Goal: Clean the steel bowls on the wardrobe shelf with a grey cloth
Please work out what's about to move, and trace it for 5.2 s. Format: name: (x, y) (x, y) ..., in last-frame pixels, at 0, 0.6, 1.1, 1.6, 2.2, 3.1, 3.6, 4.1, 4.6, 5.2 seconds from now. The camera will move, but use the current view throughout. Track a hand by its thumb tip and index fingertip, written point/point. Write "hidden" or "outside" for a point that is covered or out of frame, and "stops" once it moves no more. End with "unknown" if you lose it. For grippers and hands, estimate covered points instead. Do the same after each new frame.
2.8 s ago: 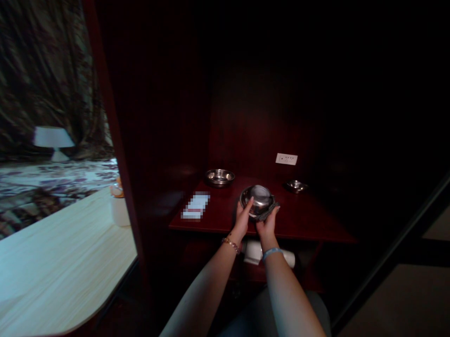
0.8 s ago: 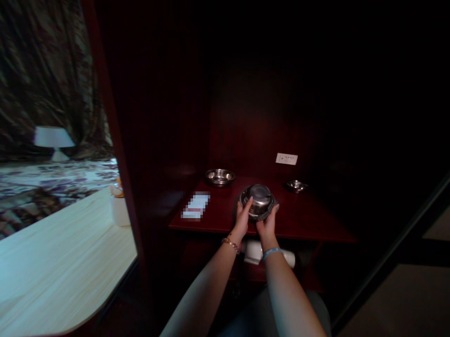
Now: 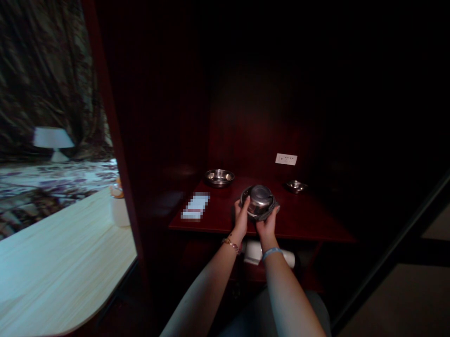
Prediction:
small steel bowl: (258, 200) (257, 200) (257, 200) (257, 201) (257, 201) (258, 187) (252, 184) (255, 190) (253, 191) (257, 184)
grey cloth: (269, 213) (268, 213) (268, 212) (268, 213) (268, 212) (268, 195) (262, 190) (266, 195) stops
left hand: (248, 199)/(245, 199) (253, 200)/(248, 198) (252, 200)/(247, 197) (252, 200)/(248, 197) (251, 200)/(247, 197) (240, 190)/(249, 191) (239, 184)/(243, 185) (243, 183)/(245, 186) (244, 180)/(246, 182) (246, 183)/(250, 185)
right hand: (276, 204)/(263, 196) (276, 204)/(264, 196) (276, 204)/(263, 196) (276, 204)/(264, 196) (275, 204)/(263, 197) (275, 185)/(265, 184) (265, 180)/(259, 179) (268, 185)/(262, 184) (266, 183)/(259, 185) (270, 184)/(265, 182)

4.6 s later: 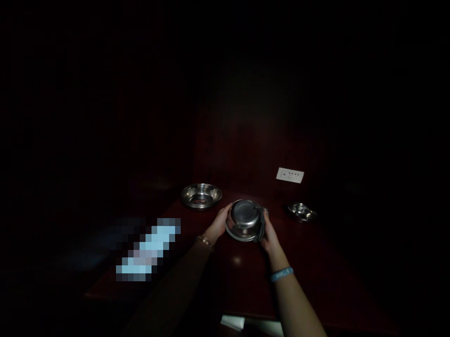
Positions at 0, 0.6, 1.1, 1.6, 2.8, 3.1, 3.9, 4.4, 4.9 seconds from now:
small steel bowl: (244, 219) (251, 208) (250, 212) (247, 216) (246, 219) (253, 214) (245, 208) stops
right hand: (263, 210)/(253, 211) (267, 210)/(261, 208) (267, 212)/(261, 210) (267, 211)/(256, 208) (265, 212)/(255, 211) (273, 213)/(265, 210) (259, 212)/(252, 210) stops

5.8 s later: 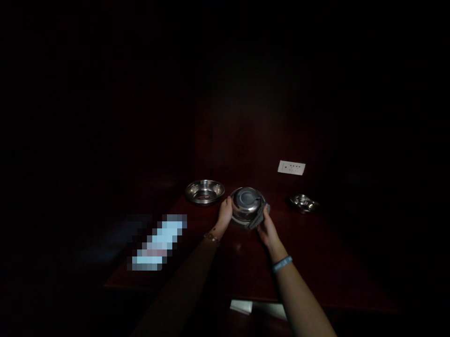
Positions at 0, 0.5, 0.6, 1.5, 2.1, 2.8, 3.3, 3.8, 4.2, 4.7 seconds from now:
small steel bowl: (247, 205) (255, 200) (254, 200) (250, 199) (250, 201) (250, 204) (251, 205) stops

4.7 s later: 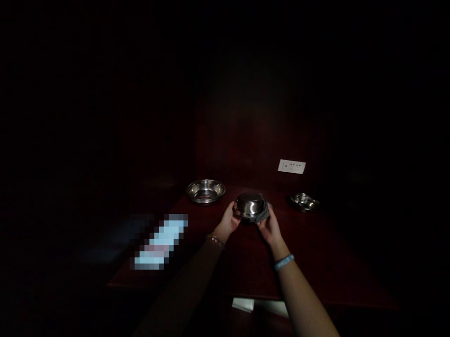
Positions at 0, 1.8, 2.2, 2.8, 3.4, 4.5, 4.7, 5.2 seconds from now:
small steel bowl: (250, 207) (249, 201) (251, 204) (254, 198) stops
left hand: (236, 202)/(240, 201) (234, 196)/(241, 195) (237, 196)/(244, 196) (244, 198)/(248, 196) (239, 196)/(243, 194) (244, 198)/(251, 197) (247, 200)/(252, 198) (243, 198)/(248, 197)

